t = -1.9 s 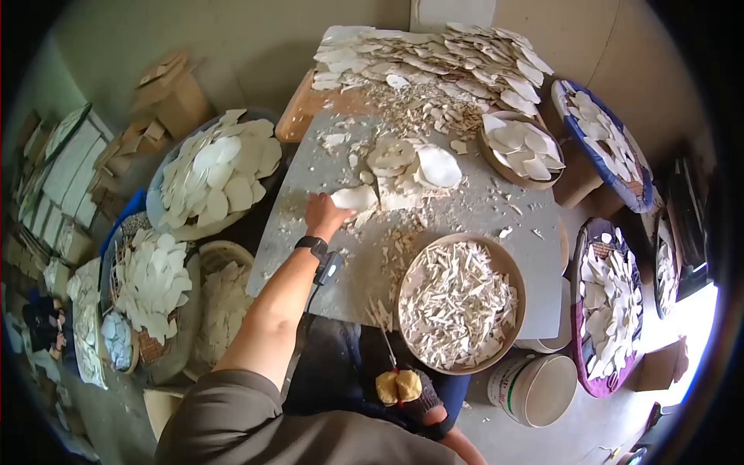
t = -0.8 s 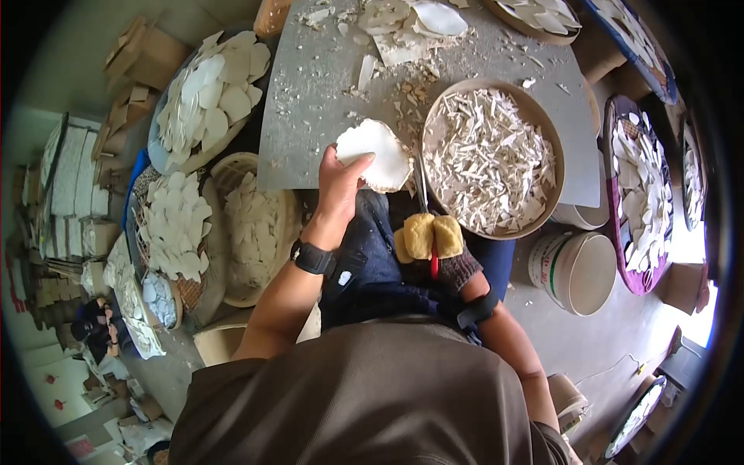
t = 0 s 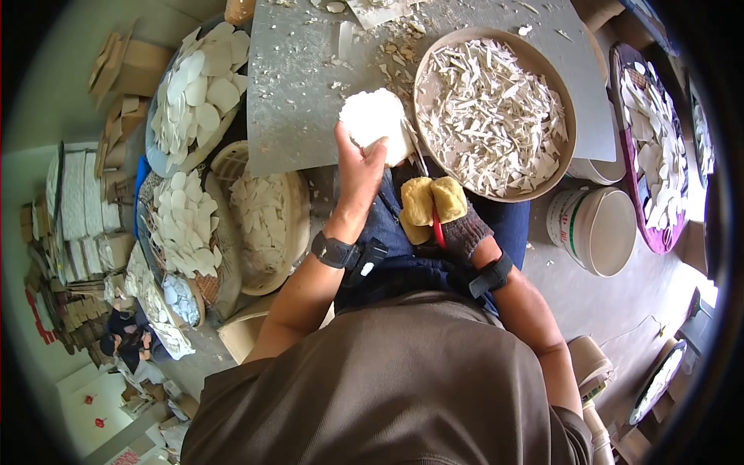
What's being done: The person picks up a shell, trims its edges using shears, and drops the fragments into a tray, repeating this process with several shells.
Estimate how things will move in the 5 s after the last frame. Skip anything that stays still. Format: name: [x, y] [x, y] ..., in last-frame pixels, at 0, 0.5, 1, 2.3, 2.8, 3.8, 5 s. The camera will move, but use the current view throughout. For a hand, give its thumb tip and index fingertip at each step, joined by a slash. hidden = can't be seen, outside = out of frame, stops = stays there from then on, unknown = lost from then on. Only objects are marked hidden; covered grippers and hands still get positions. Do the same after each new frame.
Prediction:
shears with yellow padded handles: [428, 186] [421, 182] [416, 183] [460, 203] [463, 209] [461, 205] [443, 195]
white shell slice with ragged edge: [375, 126] [373, 126] [372, 137] [418, 150] [418, 154] [410, 134] [405, 155]
left hand: [384, 140]/[360, 119] [382, 139]/[362, 121] [381, 152]/[367, 128] [395, 154]/[398, 129] [403, 159]/[402, 128] [410, 136]/[385, 104] [407, 161]/[406, 114]
right hand: [414, 215]/[411, 199] [408, 213]/[404, 192] [401, 213]/[399, 195] [448, 219]/[447, 212] [459, 217]/[443, 212] [447, 227]/[447, 216] [430, 219]/[429, 209]

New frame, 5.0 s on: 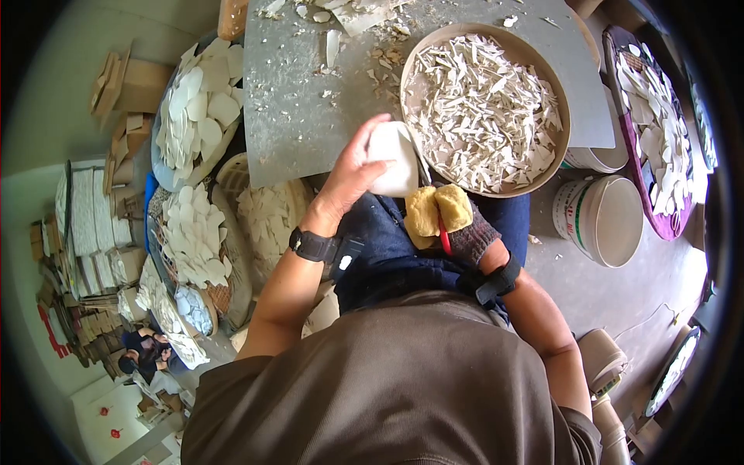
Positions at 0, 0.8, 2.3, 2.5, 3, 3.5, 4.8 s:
shears with yellow padded handles: [434, 195] [415, 194] [414, 208] [419, 211] [409, 218] [407, 192] [413, 187]
white shell slice with ragged edge: [392, 158] [358, 160] [283, 175] [181, 213] hidden hidden hidden
narrow white shell strip: [332, 48] [332, 48] [332, 48] [332, 48] [330, 81] [326, 127] [365, 133]
left hand: [394, 164]/[391, 117] [348, 161]/[333, 139] [271, 179]/[260, 157] [181, 218]/[172, 216] [321, 55]/[321, 52] [312, 143]/[319, 133] [352, 129]/[347, 117]
right hand: [423, 219]/[421, 209] [404, 221]/[401, 206] [405, 234]/[404, 220] [409, 242]/[407, 227] [410, 242]/[410, 230] [399, 220]/[393, 213] [400, 214]/[389, 198]

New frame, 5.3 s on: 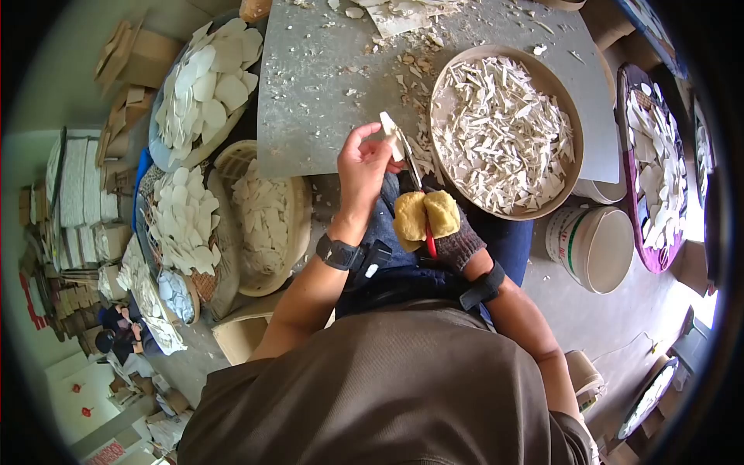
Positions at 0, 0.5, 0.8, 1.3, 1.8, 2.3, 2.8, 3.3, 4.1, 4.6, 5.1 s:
shears with yellow padded handles: [423, 201] [425, 198] [421, 206] [418, 216] [431, 222] [427, 227] [429, 227] [431, 228] [437, 235] [424, 241] [411, 242]
narrow white shell strip: [392, 136] [393, 131] [377, 150] hidden hidden hidden hidden hidden hidden hidden hidden
bunch of rough white shell slices: [398, 14] [398, 14] [398, 14] [398, 14] outside outside [366, 46] [378, 47] [357, 59] [261, 156] [265, 352]
left hand: [395, 142]/[383, 125] [381, 143]/[381, 137] [368, 149]/[373, 145] [336, 42]/[329, 40] outside outside [363, 104]/[371, 88] [373, 60]/[364, 46] [339, 67]/[329, 68] [236, 182]/[242, 169] [259, 341]/[261, 331]
right hand: [405, 235]/[405, 213] [410, 225]/[406, 210] [408, 223]/[404, 211] [409, 238]/[406, 225] [427, 224]/[420, 219] [421, 230]/[417, 224] [420, 252]/[420, 237] [422, 254]/[422, 235] [430, 256]/[429, 240] [416, 249]/[411, 250] [409, 257]/[406, 258]

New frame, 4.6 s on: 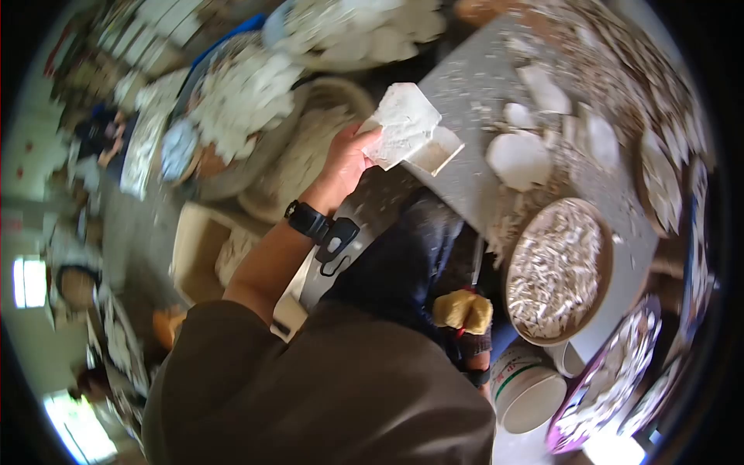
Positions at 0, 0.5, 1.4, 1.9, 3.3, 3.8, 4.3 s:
shears with yellow padded handles: [466, 300] [449, 291] [488, 310] [488, 311] [490, 276] [489, 274] [480, 275]
bunch of rough white shell slices: [407, 128] [224, 266] hidden hidden hidden hidden hidden
smooth oval white shell slice: [517, 160] [517, 160] [517, 161] [515, 161] [478, 217] [480, 215] [476, 197]
left hand: [377, 129]/[383, 122] [229, 255]/[237, 247] [513, 173]/[512, 135] [504, 158]/[513, 155] [487, 235]/[488, 192] [488, 232]/[491, 191] [484, 211]/[475, 174]
right hand: [458, 301]/[451, 298] [439, 300]/[433, 298] [481, 306]/[482, 294] [478, 315]/[476, 303] [462, 282]/[469, 267] [463, 280]/[470, 269] [451, 290]/[463, 274]

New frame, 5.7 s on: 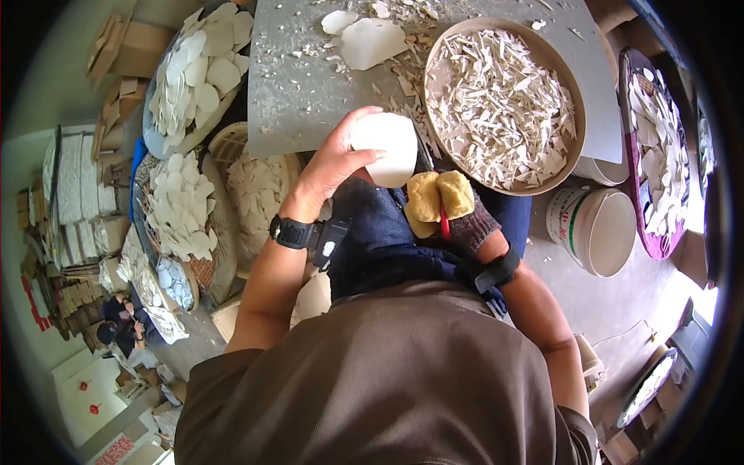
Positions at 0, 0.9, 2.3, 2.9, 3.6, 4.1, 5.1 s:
shears with yellow padded handles: [436, 184] [434, 185] [440, 200] [445, 204] [433, 209] stops
smooth oval white shell slice: [385, 148] [386, 140] [378, 130] hidden hidden hidden hidden
left hand: [385, 153]/[383, 112] [382, 144]/[375, 116] [371, 129]/[360, 97] unknown
right hand: [420, 207]/[420, 192] [421, 214]/[419, 195] [432, 216]/[439, 212] [436, 207]/[425, 214] [422, 237]/[419, 223] [418, 228]/[419, 229] [422, 228]/[422, 216]

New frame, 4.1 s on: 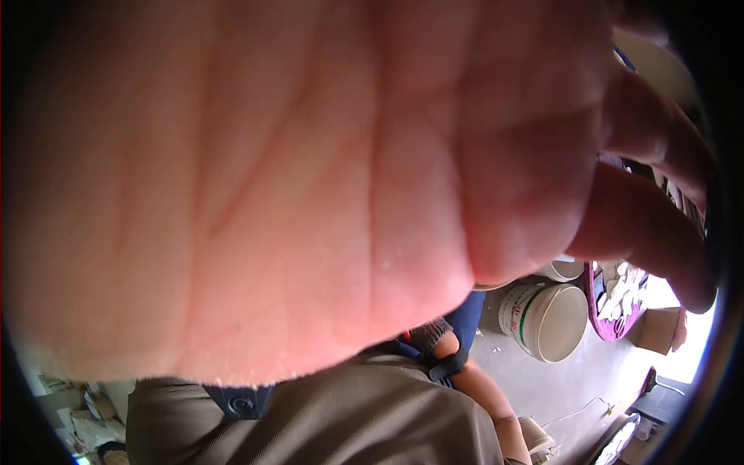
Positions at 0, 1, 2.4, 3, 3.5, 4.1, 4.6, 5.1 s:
shears with yellow padded handles: [396, 294] [393, 295] [405, 270] [396, 271] [394, 273] [397, 280] [402, 274] [407, 264]
broad white shell slice with brown edge: [384, 141] [384, 142] [366, 228] [352, 216] [350, 216] [343, 201] [348, 207] [357, 209]
right hand: [384, 308]/[384, 309] [385, 309]/[386, 299] [387, 284]/[390, 271] [379, 294]/[382, 276] [379, 303]/[376, 282] [383, 299]/[380, 289] [381, 300]/[378, 284] [391, 279]/[393, 270]

